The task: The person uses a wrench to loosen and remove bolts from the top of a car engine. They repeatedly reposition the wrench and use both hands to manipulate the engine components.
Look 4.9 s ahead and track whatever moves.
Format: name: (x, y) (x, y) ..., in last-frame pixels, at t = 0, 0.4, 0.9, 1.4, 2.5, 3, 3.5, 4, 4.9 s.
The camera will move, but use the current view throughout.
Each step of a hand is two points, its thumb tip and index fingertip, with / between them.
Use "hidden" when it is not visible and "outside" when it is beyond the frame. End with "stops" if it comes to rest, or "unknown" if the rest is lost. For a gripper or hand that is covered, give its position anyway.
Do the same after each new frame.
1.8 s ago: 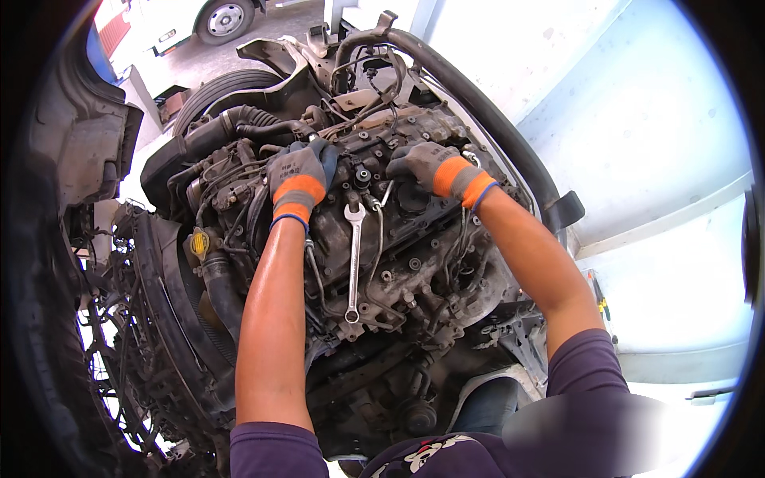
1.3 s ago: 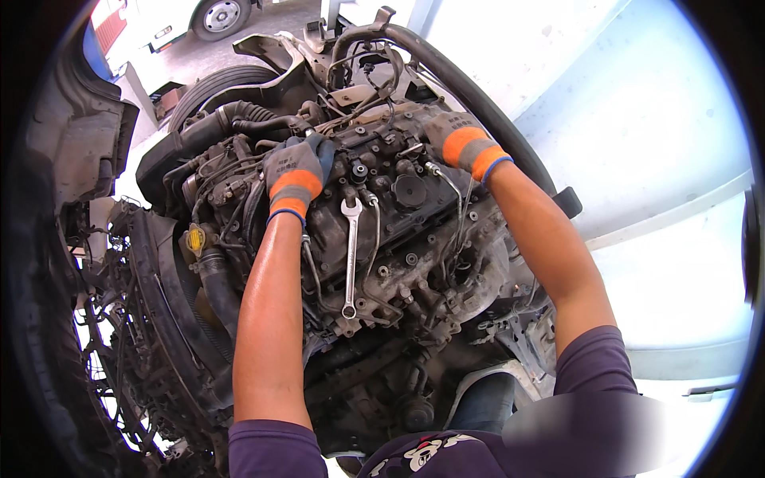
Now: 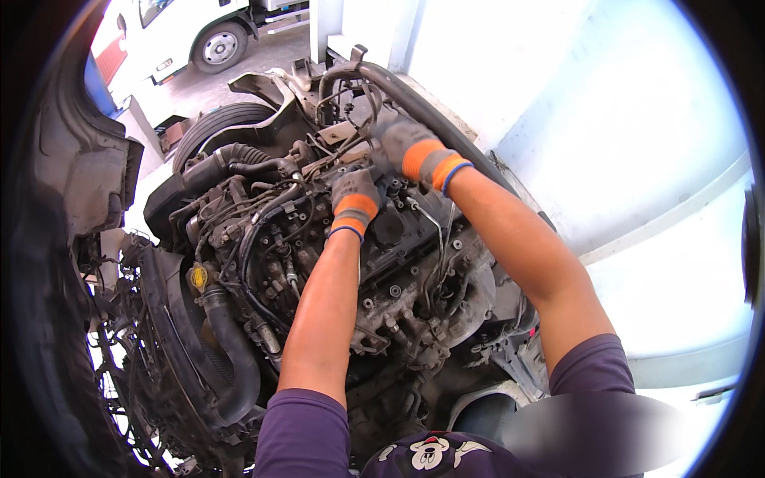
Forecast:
L-shaped metal hex key: hidden hidden (379, 154) hidden (344, 152) (341, 153) (331, 148) (336, 156) (332, 150)
left hand: (386, 179)/(378, 174) (388, 177)/(377, 170) (389, 179)/(381, 171) (382, 181)/(376, 171) (384, 182)/(372, 173) (378, 181)/(363, 170) (382, 181)/(368, 172) (370, 189)/(374, 177) (366, 190)/(371, 184)
right hand: (379, 144)/(388, 135) (383, 147)/(390, 152) (394, 155)/(392, 153) (388, 153)/(385, 147) (381, 144)/(378, 139) (374, 167)/(362, 158) (367, 159)/(365, 142) (394, 135)/(382, 125) (455, 119)/(448, 123)

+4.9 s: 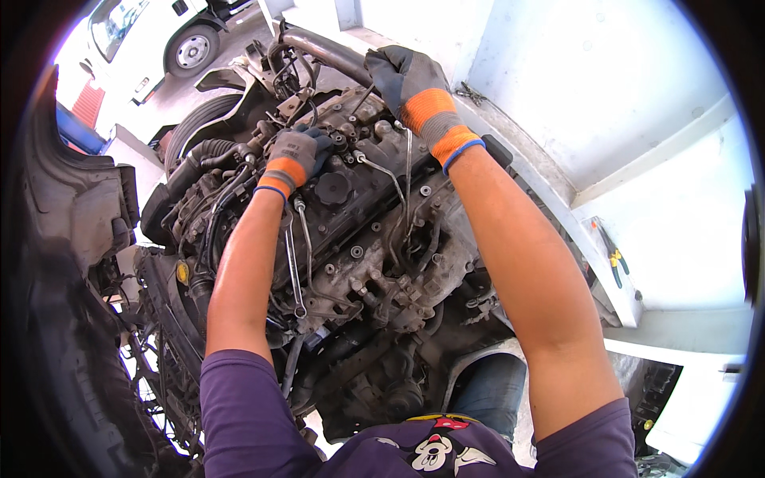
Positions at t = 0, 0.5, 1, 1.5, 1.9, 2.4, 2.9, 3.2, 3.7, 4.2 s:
left hand: (322, 153)/(328, 146) (328, 153)/(325, 146) (318, 151)/(305, 142) (324, 144)/(310, 139) (322, 143)/(311, 139) (322, 143)/(311, 138) (323, 144)/(318, 142) (329, 146)/(326, 142) stops
right hand: (372, 57)/(373, 63) (372, 61)/(370, 64) (359, 63)/(360, 64) (352, 70)/(360, 69) (350, 68)/(360, 68) (356, 70)/(359, 69) (359, 72)/(368, 71) (365, 70)/(372, 71) stops

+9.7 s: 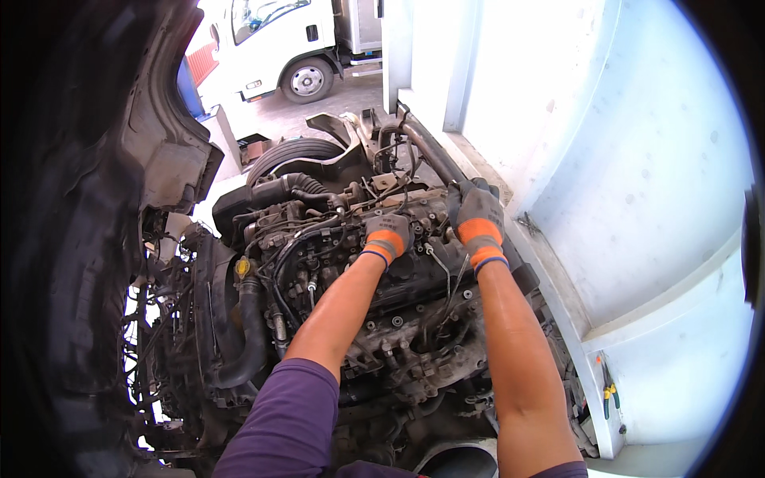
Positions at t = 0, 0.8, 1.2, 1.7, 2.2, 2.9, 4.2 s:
right hand: (456, 187)/(463, 189) (456, 188)/(460, 190) (457, 189)/(461, 191) (455, 191)/(460, 189) (452, 207)/(451, 197) stops

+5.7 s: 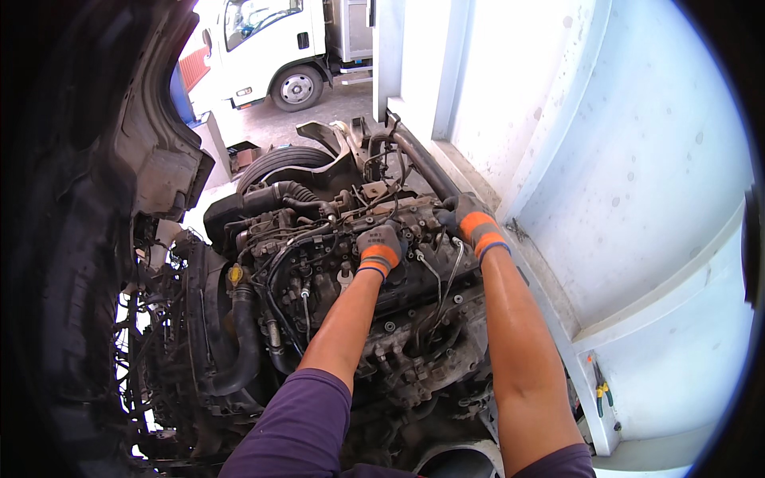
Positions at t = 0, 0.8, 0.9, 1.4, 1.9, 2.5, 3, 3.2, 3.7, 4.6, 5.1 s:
L-shaped metal hex key: hidden hidden hidden hidden (374, 198) (373, 379) (299, 425) (303, 432) (338, 460) (302, 433) (281, 415)
left hand: (403, 237)/(393, 234) (403, 239)/(393, 234) (401, 240)/(391, 237) (403, 233)/(392, 233) (373, 208)/(367, 200) (371, 391)/(374, 385) (317, 447)/(321, 445) (317, 451)/(321, 452) (343, 477)/outside (334, 463)/(337, 462) (296, 428)/(304, 433)
right hand: (438, 214)/(445, 206) (438, 214)/(444, 207) (437, 214)/(444, 207) (440, 212)/(445, 204) (434, 212)/(440, 205) (421, 470)/(413, 440) unknown

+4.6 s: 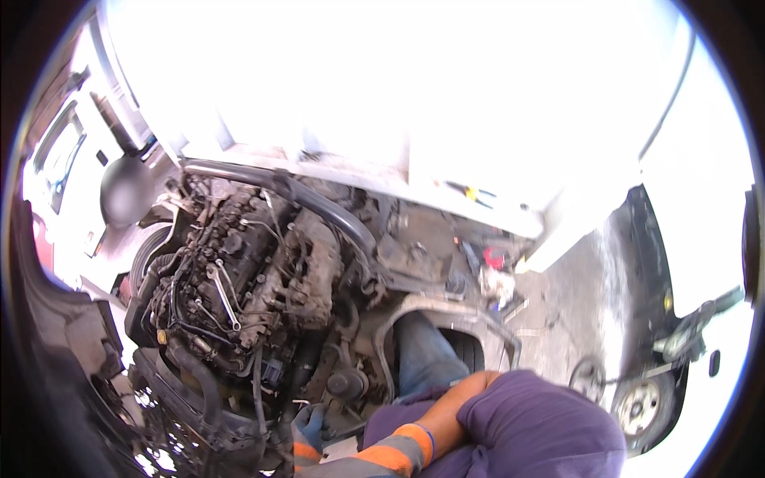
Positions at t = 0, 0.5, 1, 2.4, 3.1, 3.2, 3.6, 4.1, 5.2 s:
L-shaped metal hex key: (271, 397) (246, 394) hidden (227, 157) (214, 162) (226, 156) stops
left hand: (320, 407)/(325, 407) (260, 394)/(270, 395) (184, 272)/(186, 262) (234, 221)/(237, 219) (213, 231)/(215, 229) (218, 223)/(221, 225) (216, 217)/(216, 214) (237, 227)/(236, 214) (244, 229)/(242, 223)
right hand: outside (322, 358)/(297, 355) (201, 255)/(203, 253) (238, 165)/(242, 163) stops

